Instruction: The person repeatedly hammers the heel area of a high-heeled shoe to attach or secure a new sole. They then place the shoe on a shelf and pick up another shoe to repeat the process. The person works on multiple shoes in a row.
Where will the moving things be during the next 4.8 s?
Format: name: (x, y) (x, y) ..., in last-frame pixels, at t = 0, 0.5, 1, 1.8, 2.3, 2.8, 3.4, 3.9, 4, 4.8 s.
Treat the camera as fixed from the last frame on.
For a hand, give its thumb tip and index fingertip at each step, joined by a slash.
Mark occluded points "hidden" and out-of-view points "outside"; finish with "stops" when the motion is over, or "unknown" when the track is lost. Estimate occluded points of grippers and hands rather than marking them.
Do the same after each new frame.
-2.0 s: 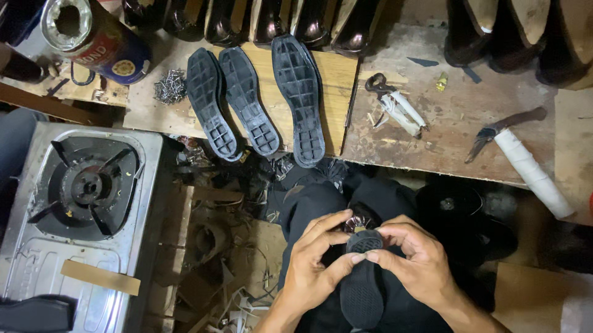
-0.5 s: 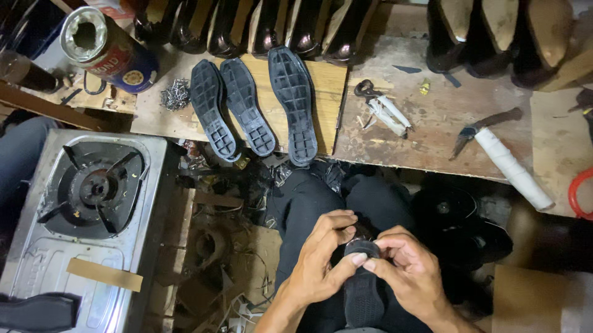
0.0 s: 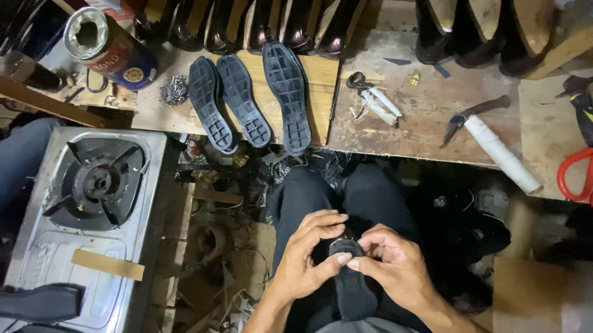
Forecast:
glossy brown shoe with black sole: (352, 276) (354, 274) (353, 270) (346, 280) (335, 275) (332, 281) (335, 297) (340, 303) (341, 304) (376, 287)
left hand: (345, 257)/(340, 234) (344, 253)/(338, 236) (345, 255)/(338, 241) (341, 278)/(337, 262) (334, 280)/(330, 260) (327, 287)/(331, 268) (321, 307)/(310, 284) (321, 321)/(305, 307) (321, 320)/(305, 306) (374, 308)/(364, 261)
right hand: (354, 263)/(359, 250) (351, 259)/(358, 248) (352, 261)/(357, 248) (347, 283)/(357, 272) (342, 286)/(350, 269) (338, 296)/(351, 285) (350, 307)/(359, 301) (365, 317)/(375, 302) (371, 315)/(380, 299) (387, 297)/(387, 270)

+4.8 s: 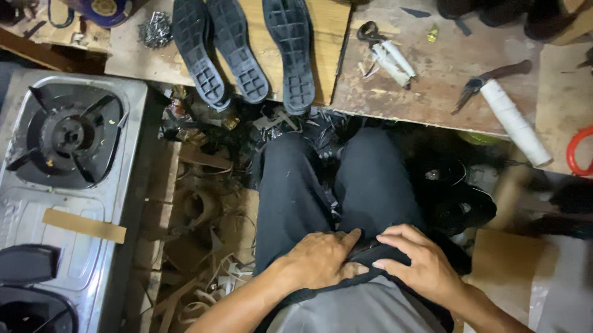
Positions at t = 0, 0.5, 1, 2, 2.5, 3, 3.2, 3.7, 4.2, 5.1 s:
glossy brown shoe with black sole: (369, 255) (362, 266) (364, 272) (357, 239) (329, 226) (340, 211) (343, 216) (347, 218) (337, 218) (348, 248)
hammer with white wrapped handle: (504, 109) (504, 109) (504, 109) (504, 109) (504, 109) (504, 109) (504, 109) (504, 109) (504, 109) (496, 119)
left hand: (367, 276)/(358, 231) (357, 289)/(361, 248) (357, 296)/(364, 253) (351, 254)/(341, 212) (296, 248)/(296, 222) (336, 234)/(334, 205) (338, 239)/(337, 215) (336, 238)/(334, 216) (317, 242)/(314, 212) (324, 178)/(332, 167)
right hand: (378, 265)/(381, 239) (378, 277)/(388, 267) (372, 287)/(374, 261) (390, 244)/(383, 211) (362, 230)/(360, 206) (353, 226)/(360, 218) (356, 231)/(366, 220) (375, 234)/(368, 206) (376, 223)/(373, 203) (483, 127)/(513, 94)

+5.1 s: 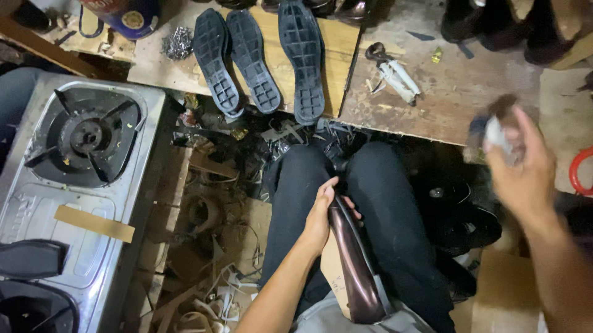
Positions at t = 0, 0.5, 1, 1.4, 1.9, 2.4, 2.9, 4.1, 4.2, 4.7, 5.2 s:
glossy brown shoe with black sole: (350, 261) (353, 268) (355, 264) (361, 257) (358, 249) (383, 277) (390, 306) (343, 217) (344, 217) (342, 224) (346, 225)
hammer with white wrapped handle: (498, 137) (427, 281) (423, 257) (423, 238) (418, 216) (470, 290) (473, 275) (429, 318) (422, 317) (415, 259) (406, 225)
left hand: (328, 189)/(337, 179) (343, 195)/(343, 182) (352, 198)/(350, 185) (365, 207)/(350, 189) (382, 222)/(354, 171) (391, 294)/(388, 248) (400, 317)/(407, 246) (336, 221)/(365, 234) (339, 223)/(366, 234) (341, 239)/(350, 234) (347, 247)/(353, 235)
right hand: (486, 144)/(515, 114) (396, 272)/(389, 257) (400, 249)/(392, 241) (402, 229)/(391, 227) (396, 206)/(385, 197) (421, 281)/(418, 260) (436, 283)/(415, 267) (388, 306)/(396, 280) (384, 292)/(394, 277) (385, 241)/(381, 238) (384, 210)/(390, 225)

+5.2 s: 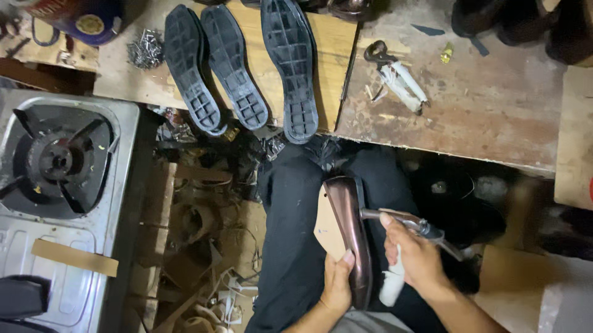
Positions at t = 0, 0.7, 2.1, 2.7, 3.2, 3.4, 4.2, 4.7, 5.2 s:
glossy brown shoe with black sole: (347, 233) (357, 256) (364, 331) (361, 328) (363, 283) (332, 255) (350, 240) (348, 239) (357, 240)
hammer with white wrapped handle: (410, 240) (425, 246) outside (468, 323) (435, 309) (385, 318) (430, 278) (432, 297) (421, 285)
left hand: (348, 258)/(354, 243) (351, 207)/(349, 201) outside/(359, 314) outside/(357, 313) (309, 274)/(310, 274) (312, 252)/(343, 259) (348, 253)/(358, 249) (343, 247)/(352, 243) (344, 263)/(351, 250)
right hand: (387, 219)/(392, 235) (403, 229)/(393, 222) outside/(411, 328) outside/(409, 309) (382, 317)/(395, 253) (367, 321)/(357, 302) (395, 269)/(388, 262) (395, 293)/(390, 280) (405, 303)/(411, 280)

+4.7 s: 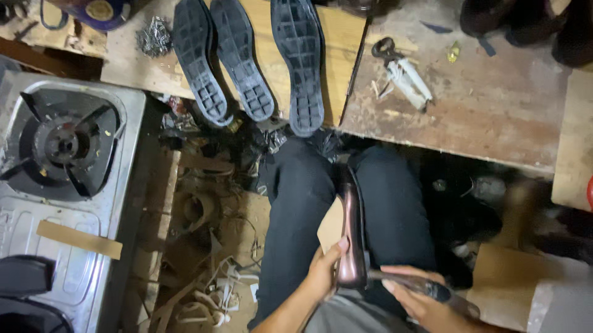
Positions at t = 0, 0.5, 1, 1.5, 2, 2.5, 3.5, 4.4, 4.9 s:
glossy brown shoe with black sole: (347, 233) (355, 234) (344, 193) (353, 201) (351, 200) (366, 192) (364, 192) (352, 195) (351, 195)
hammer with white wrapped handle: (426, 292) (417, 283) (384, 261) (382, 224) (397, 235) (502, 329) (441, 216) (410, 236) (369, 222)
left hand: (341, 241)/(350, 237) (342, 256)/(349, 244) (314, 220)/(309, 191) (318, 202)/(320, 186) (320, 209)/(316, 180) (339, 210)/(349, 164) (335, 199)/(347, 164) (323, 222)/(308, 174) (321, 221)/(307, 184)
right hand: (390, 288)/(385, 274) (399, 297)/(406, 276) (378, 276)/(377, 248) (375, 241)/(384, 231) (383, 244)/(387, 229) (460, 295)/(462, 260) (416, 232)/(423, 237) (395, 243)/(407, 226) (368, 241)/(373, 227)

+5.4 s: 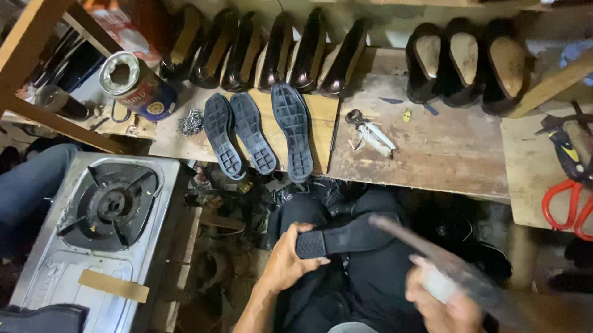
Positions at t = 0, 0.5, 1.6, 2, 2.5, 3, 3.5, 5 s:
glossy brown shoe with black sole: (347, 237) (349, 233) (381, 247) (375, 269) (375, 279) (337, 289) (348, 328) outside
hammer with white wrapped handle: (437, 276) (442, 300) (476, 180) (476, 180) (476, 180) (476, 180) (474, 208) (454, 332)
left hand: (324, 262)/(307, 228) (324, 260)/(308, 226) (337, 265)/(363, 257) (350, 275)/(348, 231) (356, 266)/(349, 232) (337, 261)/(349, 244) outside/(374, 316) outside
right hand: (405, 285)/(408, 274) (394, 285)/(403, 273) (379, 296)/(407, 230) (395, 286)/(397, 255) (390, 310)/(398, 262) (430, 243)/(439, 209) (466, 222)/(464, 202) outside

